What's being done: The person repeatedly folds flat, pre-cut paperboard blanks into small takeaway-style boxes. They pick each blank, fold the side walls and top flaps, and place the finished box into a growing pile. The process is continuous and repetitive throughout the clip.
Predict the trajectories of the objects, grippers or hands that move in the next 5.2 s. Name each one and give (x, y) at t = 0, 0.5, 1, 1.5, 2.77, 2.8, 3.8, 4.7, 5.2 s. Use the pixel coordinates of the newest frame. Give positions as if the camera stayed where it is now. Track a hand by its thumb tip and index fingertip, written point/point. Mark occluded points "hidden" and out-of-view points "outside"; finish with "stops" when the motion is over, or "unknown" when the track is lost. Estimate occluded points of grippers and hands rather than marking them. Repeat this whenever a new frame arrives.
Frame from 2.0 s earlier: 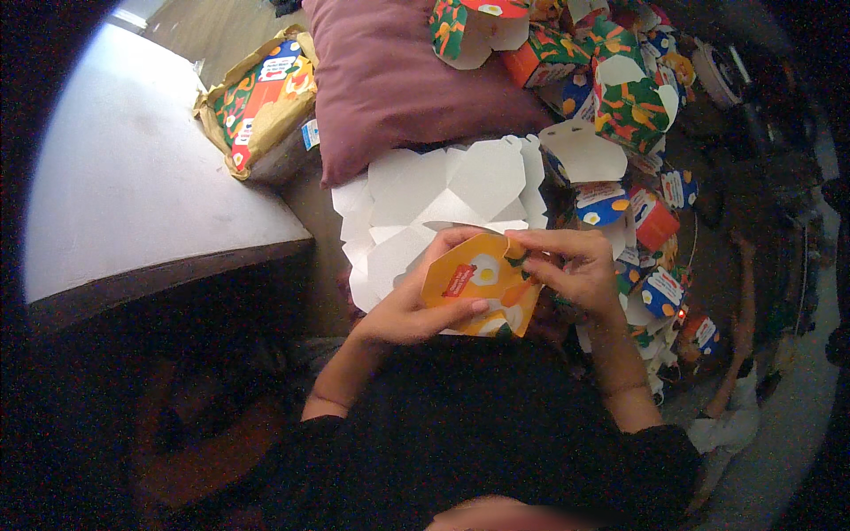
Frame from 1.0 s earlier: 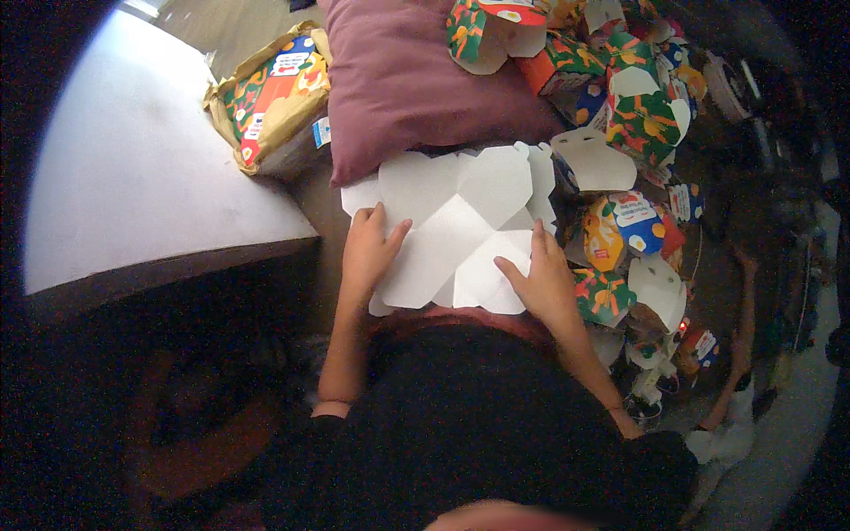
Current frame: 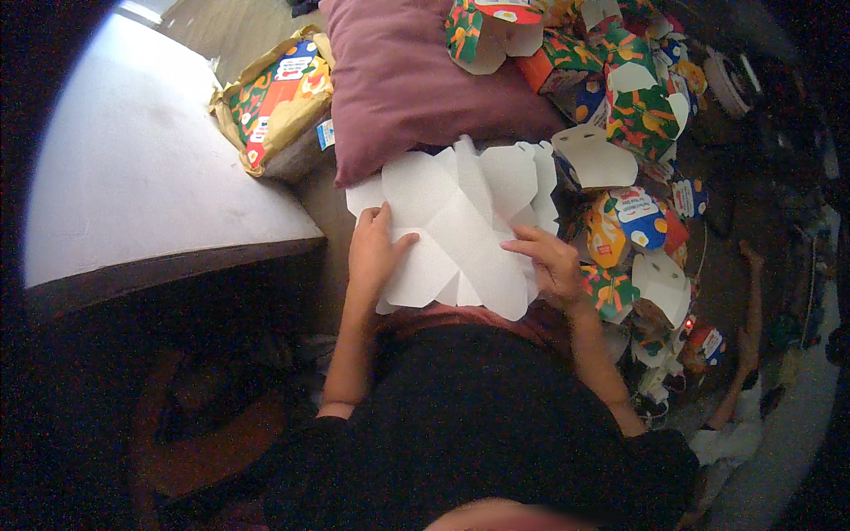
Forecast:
colorful paperboard takeaway box: (454, 231) (457, 247) (444, 217) (460, 271) (463, 283) (464, 286) (439, 242) (451, 224) (484, 250)
left hand: (412, 238)/(383, 206) (420, 243)/(415, 216) (463, 283)/(479, 264) (470, 297)/(477, 244) (469, 296)/(477, 255) (471, 300)/(476, 256) (408, 299)/(444, 231) (451, 265)/(461, 242) (475, 301)/(481, 259)
right hand: (524, 257)/(509, 238) (538, 233)/(553, 201) (506, 271)/(518, 264) (504, 290)/(528, 214) (515, 270)/(501, 233) (516, 268)/(502, 232) (502, 293)/(515, 270) (502, 271)/(519, 237) (507, 309)/(516, 184)

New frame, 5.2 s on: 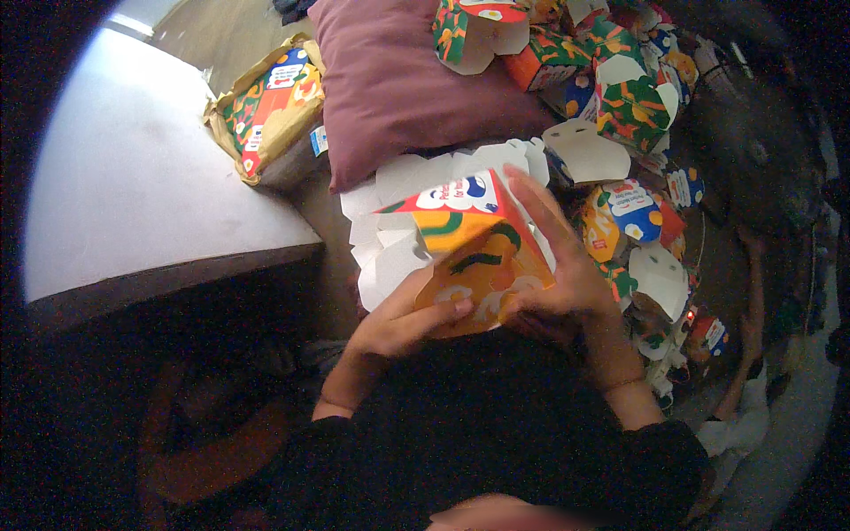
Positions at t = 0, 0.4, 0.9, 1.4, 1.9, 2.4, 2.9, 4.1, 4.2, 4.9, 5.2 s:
colorful paperboard takeaway box: (475, 250) (478, 294) (475, 281) (483, 294) (474, 282) (483, 294) (574, 277) (707, 228) stops
colorful paperboard takeaway box: (446, 213) (446, 213) (446, 213) (446, 213) (446, 213) (446, 213) (446, 213) (444, 229) (443, 227) (427, 213) (434, 212)
left hand: (468, 300)/(473, 258) (459, 300)/(475, 287) (468, 289)/(475, 262) (475, 312)/(483, 276) (475, 304)/(479, 259) (489, 329)/(507, 287) (521, 313)/(534, 275) (411, 241)/(378, 212) (409, 236)/(376, 212) (444, 268)/(467, 254) (445, 263)/(449, 228)
right hand: (500, 307)/(504, 183) (505, 264)/(486, 245) (528, 250)/(511, 227) (530, 270)/(519, 257) (524, 263)/(504, 239) (526, 307)/(502, 234) (591, 332)/(613, 222) (516, 237)/(504, 226) (515, 229)/(510, 216) (494, 268)/(510, 259) (499, 261)/(511, 254)

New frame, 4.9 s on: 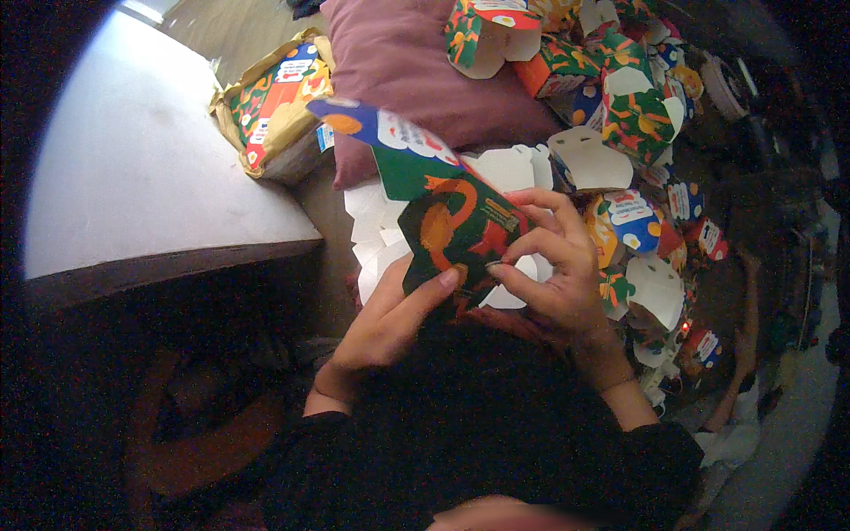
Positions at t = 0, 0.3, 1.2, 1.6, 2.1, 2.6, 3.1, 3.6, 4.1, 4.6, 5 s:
colorful paperboard takeaway box: (436, 212) (444, 212) (436, 199) (451, 204) (453, 193) (449, 194) (439, 207) (483, 260) (474, 262) (477, 261) (487, 240)
left hand: (450, 267)/(472, 255) (451, 263)/(455, 229) (426, 233)/(430, 193) (461, 239)/(475, 205) (463, 231)/(473, 195) (454, 224)/(463, 188) (415, 221)/(403, 172) (464, 249)/(476, 221) (468, 257)/(471, 238) (473, 266)/(475, 238) (357, 202)/(499, 190)
right hand: (498, 270)/(514, 262) (504, 264)/(515, 257) (559, 264)/(556, 253) (520, 282)/(519, 259) (474, 275)/(475, 239) (478, 283)/(477, 247) (566, 315)/(555, 287) (511, 229)/(500, 207) (520, 237)/(505, 218) (525, 244)/(514, 216) (535, 296)/(524, 257)

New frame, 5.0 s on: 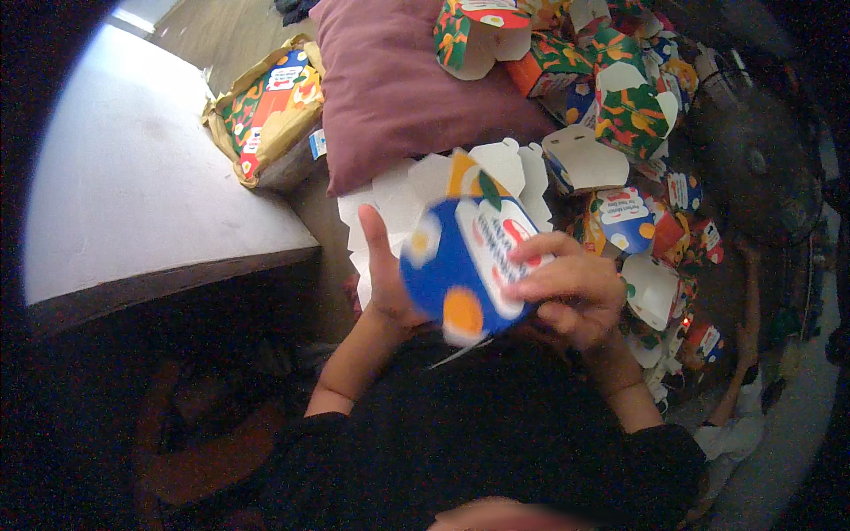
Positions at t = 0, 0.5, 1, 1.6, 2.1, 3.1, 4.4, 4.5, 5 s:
colorful paperboard takeaway box: (475, 252) (441, 260) (434, 236) (451, 229) (442, 228) (454, 259) (486, 289) (504, 307) (675, 229)
left hand: (348, 212)/(491, 196) (401, 255)/(459, 213) (440, 290)/(444, 250) (449, 255)/(454, 251) (431, 256)/(442, 237) (446, 282)/(460, 267) (482, 295)/(485, 239) (503, 320)/(513, 256) (408, 223)/(383, 204)
right hand: (529, 302)/(516, 264) (499, 303)/(496, 285) (503, 273)/(505, 260) (499, 258)/(510, 260) (495, 269)/(515, 230) (495, 284)/(488, 223) (529, 277)/(511, 238) (540, 301)/(514, 237) (675, 266)/(709, 208)

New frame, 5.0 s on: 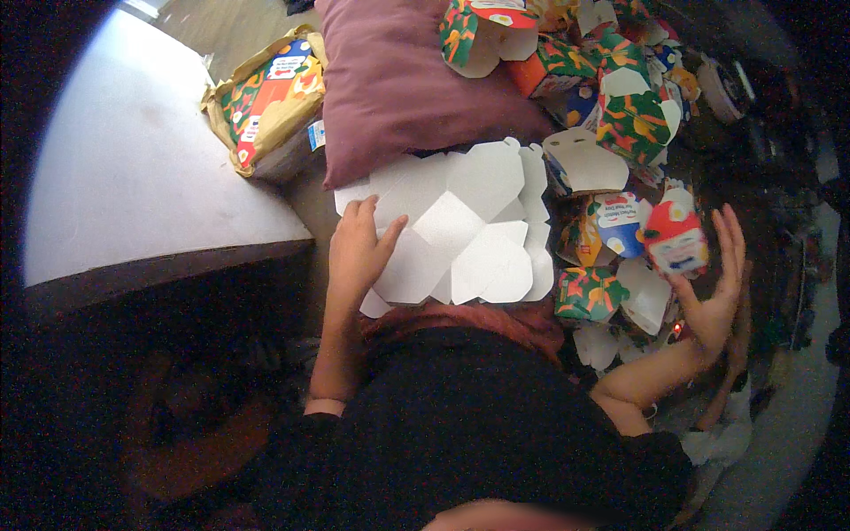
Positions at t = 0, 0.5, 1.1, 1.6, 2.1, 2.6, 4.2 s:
colorful paperboard takeaway box: (675, 234) (697, 271) stops
colorful paperboard takeaway box: (448, 226) (449, 230) (437, 234) (415, 212) (435, 242) (468, 294) (419, 248)
left hand: (405, 218)/(380, 197) (403, 232)/(370, 212) (416, 246)/(390, 215) (422, 274)/(436, 255) (421, 266)/(421, 223) (466, 288)/(474, 245) (404, 251)/(421, 224)
right hand: (672, 271)/(707, 215) (496, 249)/(527, 218) (498, 238)/(502, 223) (487, 279)/(502, 263) (483, 287)/(498, 237) (504, 251)/(491, 224) (492, 298)/(485, 274)

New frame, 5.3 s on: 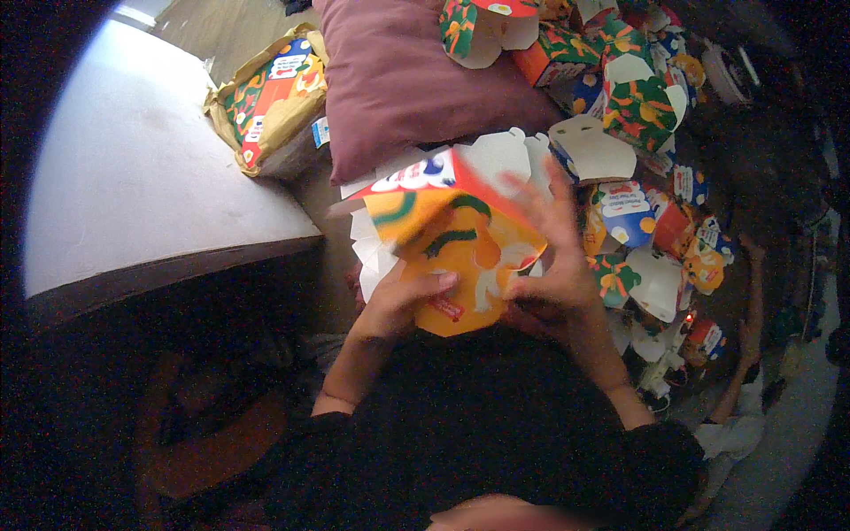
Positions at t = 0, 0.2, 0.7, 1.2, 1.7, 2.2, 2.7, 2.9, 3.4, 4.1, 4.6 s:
colorful paperboard takeaway box: (452, 239) (456, 248) (474, 263) (482, 274) (485, 279) (654, 248) (654, 202) stops
colorful paperboard takeaway box: (440, 201) (440, 201) (440, 201) (440, 201) (440, 201) (440, 201) (453, 222) (457, 220) (447, 221) (392, 195) (407, 207)
left hand: (448, 270)/(446, 215) (437, 256)/(423, 207) (469, 282)/(484, 252) (469, 263)/(475, 235) (484, 293)/(486, 241) (467, 266)/(464, 233) (411, 228)/(378, 212) (413, 238)/(380, 212) (425, 244)/(405, 217) (450, 270)/(465, 249) (420, 249)/(417, 207)
right hand: (499, 290)/(522, 183) (488, 286)/(509, 179) (508, 232)/(497, 218) (532, 249)/(514, 227) (531, 267)/(518, 233) (651, 334)/(701, 226) (505, 236)/(539, 204) (509, 239)/(534, 200) (520, 222)/(522, 201) (505, 242)/(521, 239) (480, 269)/(496, 231)

